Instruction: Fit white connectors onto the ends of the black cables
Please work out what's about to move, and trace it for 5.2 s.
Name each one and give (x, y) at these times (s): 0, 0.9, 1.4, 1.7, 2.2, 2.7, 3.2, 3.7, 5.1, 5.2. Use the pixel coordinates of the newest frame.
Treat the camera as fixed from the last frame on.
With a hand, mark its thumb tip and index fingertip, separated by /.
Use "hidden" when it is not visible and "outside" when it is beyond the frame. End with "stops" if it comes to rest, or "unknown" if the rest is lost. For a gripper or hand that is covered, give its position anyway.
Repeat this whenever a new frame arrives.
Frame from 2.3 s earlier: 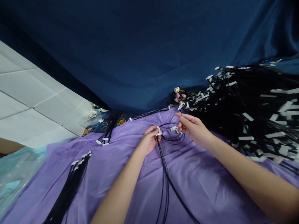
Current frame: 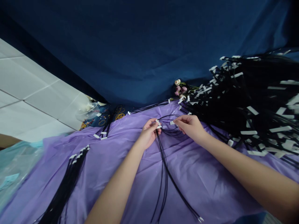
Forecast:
left hand: (159, 123)/(157, 120) (162, 125)/(161, 123) (164, 126)/(163, 126) (164, 125)/(164, 126) (164, 126)/(164, 127) (164, 127)/(164, 128) (159, 122)/(159, 123) (155, 121)/(155, 121) stops
right hand: (173, 121)/(175, 125) (174, 123)/(171, 121) (169, 125)/(167, 124) (168, 125)/(168, 124) (168, 125)/(167, 125) (167, 125)/(166, 126) (170, 130)/(166, 126) (162, 143)/(164, 147) (168, 128)/(171, 134) (169, 126)/(171, 132)

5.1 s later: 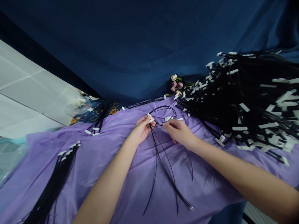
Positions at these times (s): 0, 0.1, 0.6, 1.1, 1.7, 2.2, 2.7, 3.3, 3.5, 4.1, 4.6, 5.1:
right hand: (163, 124)/(165, 130) (163, 122)/(165, 128) (164, 119)/(166, 126) (172, 113)/(170, 114) (194, 98)/(188, 103) (172, 119)/(170, 119) (172, 123)/(170, 125) (171, 123)/(170, 125) (171, 123)/(170, 125) (171, 123)/(169, 123) (173, 120)/(172, 122) (196, 98)/(197, 98)

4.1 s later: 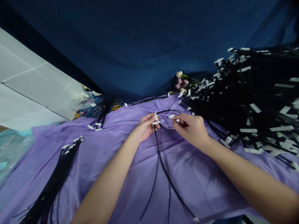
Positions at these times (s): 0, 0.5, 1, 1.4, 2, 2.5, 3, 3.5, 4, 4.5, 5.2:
black cable bundle with white connectors: (156, 127) (156, 126) (156, 126) (156, 126) (156, 126) (157, 126) (158, 126) (158, 127) (156, 125) (151, 120) (150, 120)
left hand: (157, 117)/(157, 118) (158, 117)/(157, 118) (157, 116)/(157, 117) (157, 116)/(156, 117) (158, 116)/(157, 117) (158, 118)/(157, 117) (158, 119)/(157, 116) (160, 121)/(158, 117) (157, 116)/(156, 116) (148, 111)/(149, 111) (147, 111)/(148, 111)
right hand: (175, 121)/(173, 121) (177, 118)/(176, 120) (203, 96)/(204, 97) (206, 98)/(206, 100) (174, 117)/(175, 119) (172, 119)/(172, 121) (172, 120)/(172, 122) (171, 122)/(171, 124) (180, 108)/(182, 113) (180, 110)/(179, 108) (167, 128)/(165, 124)

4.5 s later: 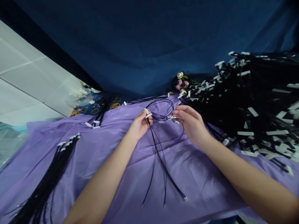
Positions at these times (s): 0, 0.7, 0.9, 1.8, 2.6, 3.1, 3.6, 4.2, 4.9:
black cable bundle with white connectors: (150, 120) (149, 120) (152, 121) (152, 120) (155, 124) (155, 127) (155, 127) (156, 127) (158, 129)
left hand: (147, 111)/(148, 111) (147, 111)/(147, 111) (149, 112)/(151, 112) (148, 111)/(149, 111) (154, 115)/(154, 115) (155, 117)/(155, 117) (155, 118)/(155, 117) (156, 118)/(156, 118) (159, 121)/(157, 119)
right hand: (180, 111)/(179, 109) (166, 128)/(164, 124) (160, 133)/(160, 123) (195, 99)/(189, 101) (171, 119)/(171, 123) (169, 122)/(171, 127) (168, 123)/(171, 127) (172, 122)/(169, 121) (168, 124)/(166, 120)

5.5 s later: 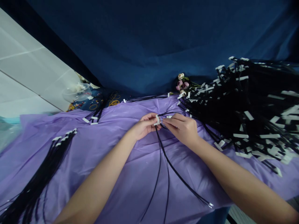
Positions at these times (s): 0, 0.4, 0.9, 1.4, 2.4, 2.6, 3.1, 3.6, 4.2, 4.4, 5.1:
right hand: (166, 122)/(163, 120) (165, 123)/(162, 121) (165, 123)/(162, 121) (162, 131)/(158, 133) (161, 135)/(159, 137) (162, 134)/(159, 136) (164, 133)/(159, 136) (164, 132)/(160, 133) (178, 110)/(179, 112) (185, 106)/(185, 107) (183, 114)/(172, 120)

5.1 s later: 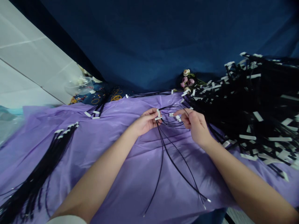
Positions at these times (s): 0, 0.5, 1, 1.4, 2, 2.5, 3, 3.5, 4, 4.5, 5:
left hand: (160, 113)/(158, 113) (160, 115)/(158, 112) (160, 115)/(159, 112) (161, 115)/(159, 112) (162, 116)/(160, 112) (163, 118)/(163, 116) (163, 119)/(163, 117) (164, 118)/(163, 118) (163, 117)/(161, 116) (161, 115)/(159, 113) (155, 110)/(154, 108)
right hand: (189, 111)/(175, 117) (171, 117)/(175, 131) (171, 117)/(174, 132) (170, 117)/(174, 133) (171, 116)/(176, 128) (167, 116)/(165, 129) (166, 121)/(165, 131) (165, 121)/(165, 130) (175, 118)/(174, 118) (175, 120)/(172, 116) (165, 135)/(163, 137)

